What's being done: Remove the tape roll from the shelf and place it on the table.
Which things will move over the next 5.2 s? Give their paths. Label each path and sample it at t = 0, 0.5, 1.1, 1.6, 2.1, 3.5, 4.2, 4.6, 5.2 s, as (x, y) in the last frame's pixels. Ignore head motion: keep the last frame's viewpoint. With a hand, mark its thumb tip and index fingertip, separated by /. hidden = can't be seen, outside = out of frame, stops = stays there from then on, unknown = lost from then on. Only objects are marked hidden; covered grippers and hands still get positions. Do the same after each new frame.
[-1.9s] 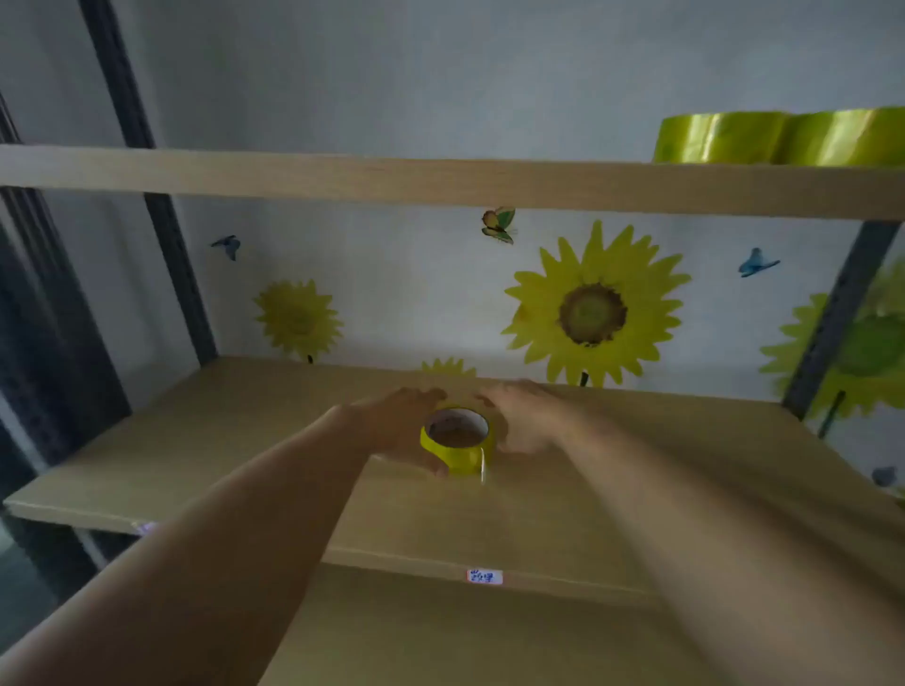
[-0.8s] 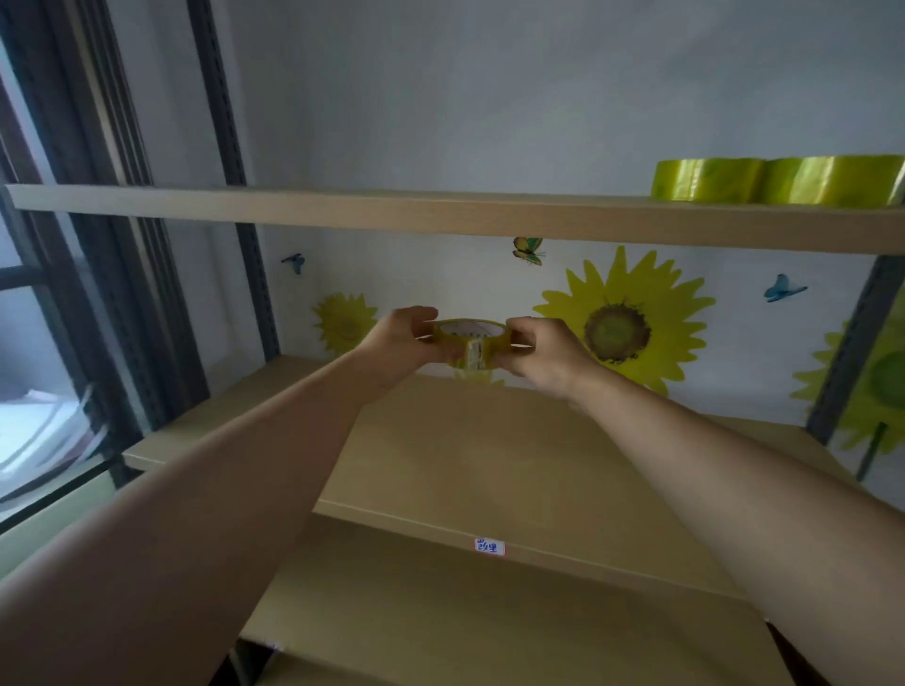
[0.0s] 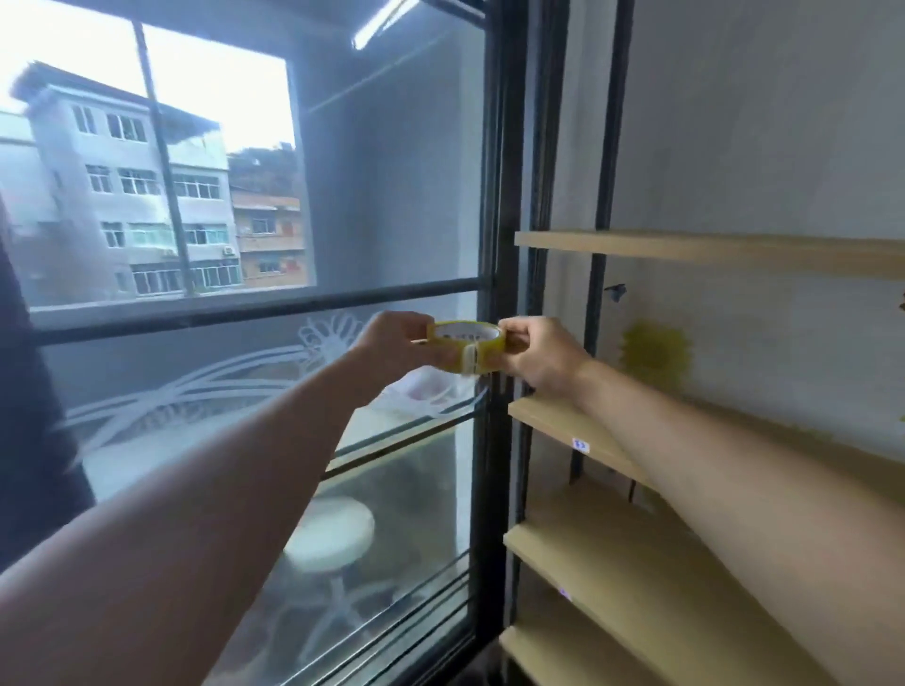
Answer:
yellow tape roll with paper tab: (465, 347) outside hidden hidden hidden hidden hidden hidden hidden
left hand: (463, 361)/(446, 351) outside unknown
right hand: (479, 361)/(481, 351) outside unknown

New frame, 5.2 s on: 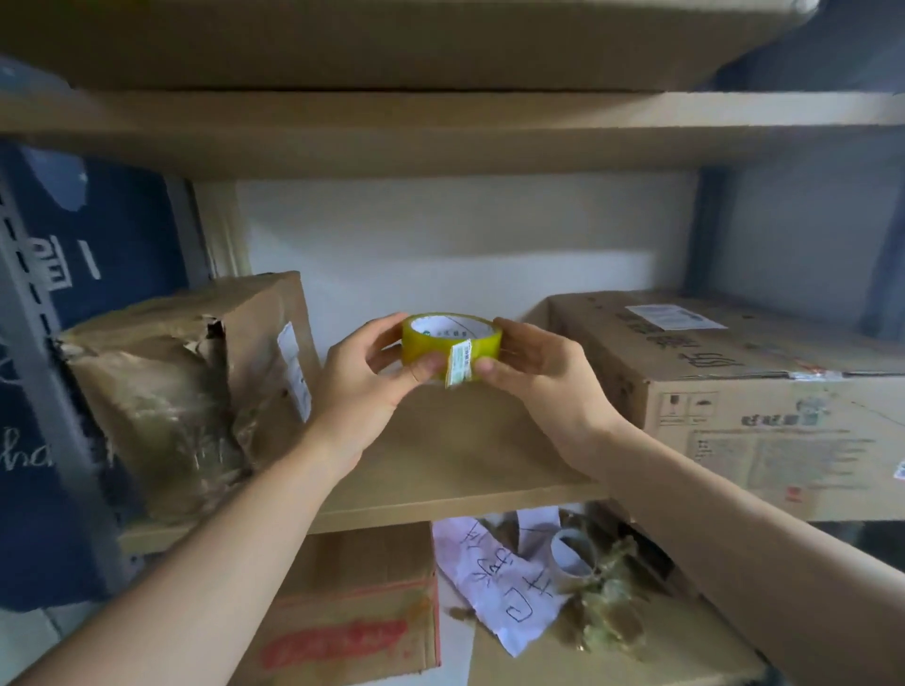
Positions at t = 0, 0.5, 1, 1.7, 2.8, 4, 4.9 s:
yellow tape roll with paper tab: (451, 345) (492, 357) (505, 545) outside outside outside outside
left hand: (445, 358)/(414, 316) (487, 364)/(431, 335) (491, 569)/(447, 494) outside outside outside outside
right hand: (480, 369)/(498, 325) (516, 369)/(525, 325) (537, 552)/(540, 486) outside/(543, 666) outside outside/(498, 660) outside/(487, 682)

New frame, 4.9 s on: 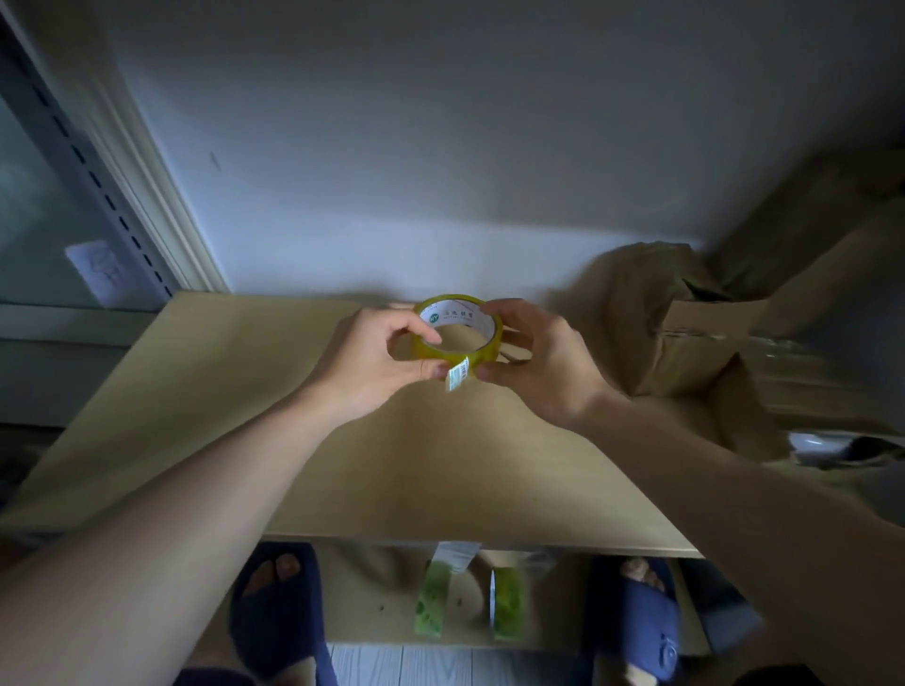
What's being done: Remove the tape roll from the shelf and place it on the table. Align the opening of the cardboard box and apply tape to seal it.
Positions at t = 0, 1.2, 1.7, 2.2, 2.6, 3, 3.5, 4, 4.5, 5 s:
yellow tape roll with paper tab: (455, 332) (453, 356) (466, 359) (466, 359) (466, 359) (466, 359) (466, 359) (466, 359) (466, 359) (437, 352)
small torn cardboard box: (665, 322) (665, 322) (665, 322) (689, 316) (689, 313) (680, 315) (651, 313) (453, 276) (315, 367) (334, 362)
left hand: (464, 361)/(446, 337) (441, 385)/(434, 321) (481, 340)/(493, 305) (629, 342)/(627, 290) (686, 354)/(668, 312) (654, 341)/(658, 311) (616, 318)/(628, 302) (422, 304)/(438, 276) (291, 400)/(285, 355) (340, 418)/(316, 314)
right hand: (474, 372)/(482, 311) (482, 381)/(479, 322) (550, 359)/(555, 302) (720, 324)/(742, 267) (698, 347)/(747, 269) (686, 338)/(686, 321) (655, 340)/(660, 310) (462, 317)/(471, 272) (334, 409)/(355, 345) (493, 375)/(472, 369)

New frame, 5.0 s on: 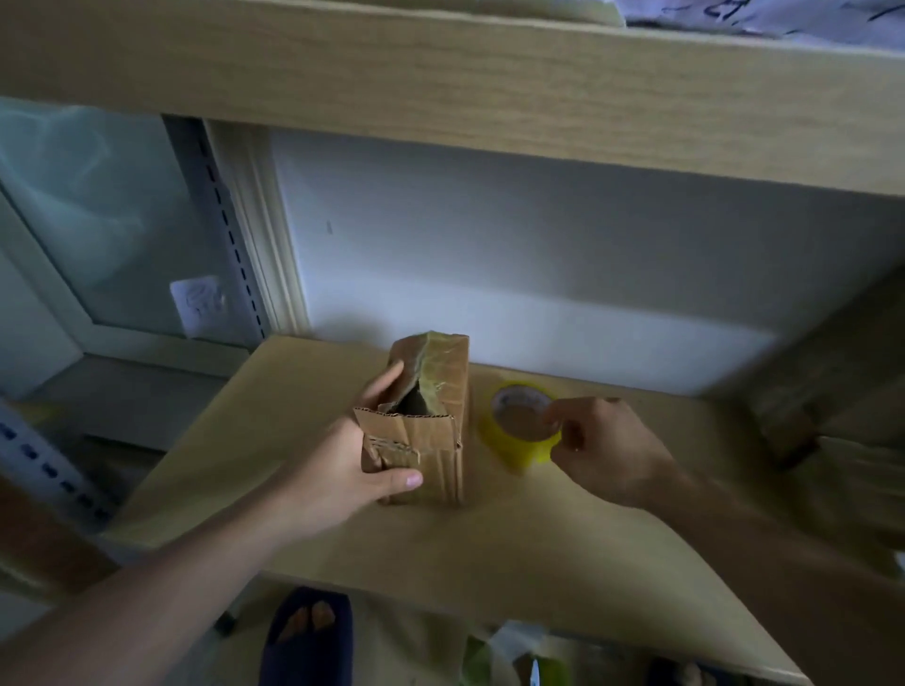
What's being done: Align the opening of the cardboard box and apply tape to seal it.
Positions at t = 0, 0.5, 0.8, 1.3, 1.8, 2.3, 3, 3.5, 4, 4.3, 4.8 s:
yellow tape roll with paper tab: (520, 421) (573, 414) (648, 413) (700, 419) stops
small torn cardboard box: (421, 420) (491, 418) (566, 428) (576, 425) (588, 428) (596, 430) (588, 431) (589, 432) (590, 430) (588, 431) (582, 429)
left hand: (421, 476)/(407, 373) (491, 481)/(474, 364) (565, 487)/(542, 366) (568, 486)/(557, 368) (548, 396)/(560, 365) (578, 394)/(572, 413) (579, 401)/(557, 414) (566, 421)/(547, 417) (562, 407)/(533, 422) (567, 412)/(527, 432) (559, 418)/(516, 426)
right hand: (567, 448)/(547, 440) (597, 435)/(584, 430) (654, 433)/(644, 434) (632, 475)/(605, 406) (630, 423)/(611, 406) (645, 393)/(627, 420) (626, 396)/(619, 400) (617, 398)/(617, 417) (611, 398)/(615, 409) (578, 402)/(592, 414) (574, 414)/(569, 403)

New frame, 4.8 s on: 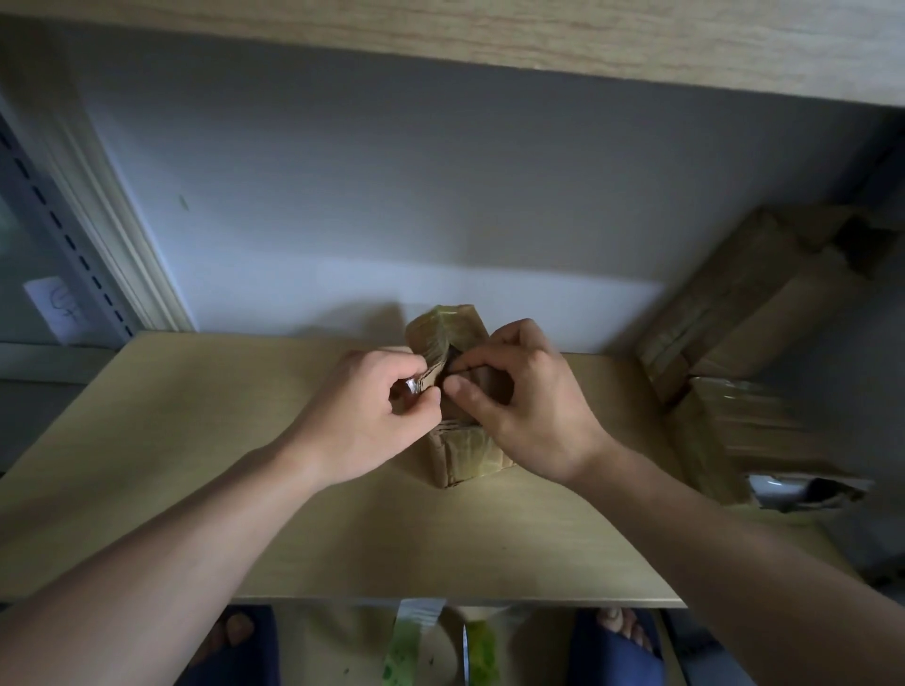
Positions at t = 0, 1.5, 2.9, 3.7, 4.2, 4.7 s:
yellow tape roll with paper tab: (529, 372) (529, 372) (529, 372) (529, 372) (531, 376) (548, 345)
small torn cardboard box: (458, 396) (468, 398) (465, 398) (451, 390) (449, 378) (443, 381)
left hand: (435, 388)/(391, 402) (485, 386)/(454, 396) (452, 429)/(453, 381) (449, 391)/(436, 390) (451, 377)/(433, 380) (508, 339)/(501, 304)
right hand: (450, 382)/(450, 372) (513, 365)/(507, 388) (486, 424)/(490, 398) (465, 402)/(495, 359) (553, 412)/(511, 380) (525, 360)/(544, 357)

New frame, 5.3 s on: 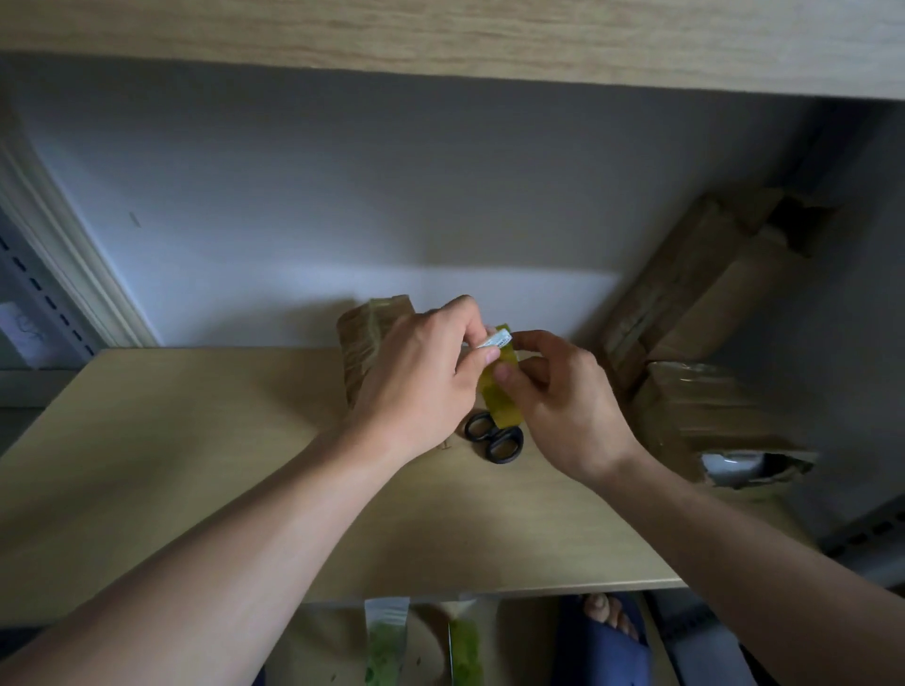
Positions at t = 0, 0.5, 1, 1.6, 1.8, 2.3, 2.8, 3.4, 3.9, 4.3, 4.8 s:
yellow tape roll with paper tab: (499, 382) (491, 404) (473, 420) (480, 424) (477, 424) (475, 434) (490, 445) (542, 458) (541, 461) (531, 474) (539, 484)
black-handled scissors: (496, 436) (496, 436) (516, 405) (595, 419) (588, 406) (524, 386) (543, 393) (580, 411) (573, 416) (573, 424) (583, 428)
left hand: (493, 346)/(474, 353) (472, 327)/(454, 331) (463, 357)/(465, 374) (465, 352)/(468, 358) (458, 345)/(467, 353) (460, 351)/(470, 357) (481, 351)/(487, 357) (514, 365)/(512, 379) (515, 364)/(509, 382) (511, 369)/(504, 387) (516, 373)/(512, 389)
right hand: (499, 361)/(500, 346) (525, 331)/(493, 374) (509, 427)/(500, 436) (596, 423)/(604, 422) (597, 423)/(614, 418) (517, 404)/(522, 370) (554, 406)/(568, 395) (590, 422)/(609, 409) (578, 432)/(585, 397) (577, 439)/(604, 421) (573, 446)/(620, 427)

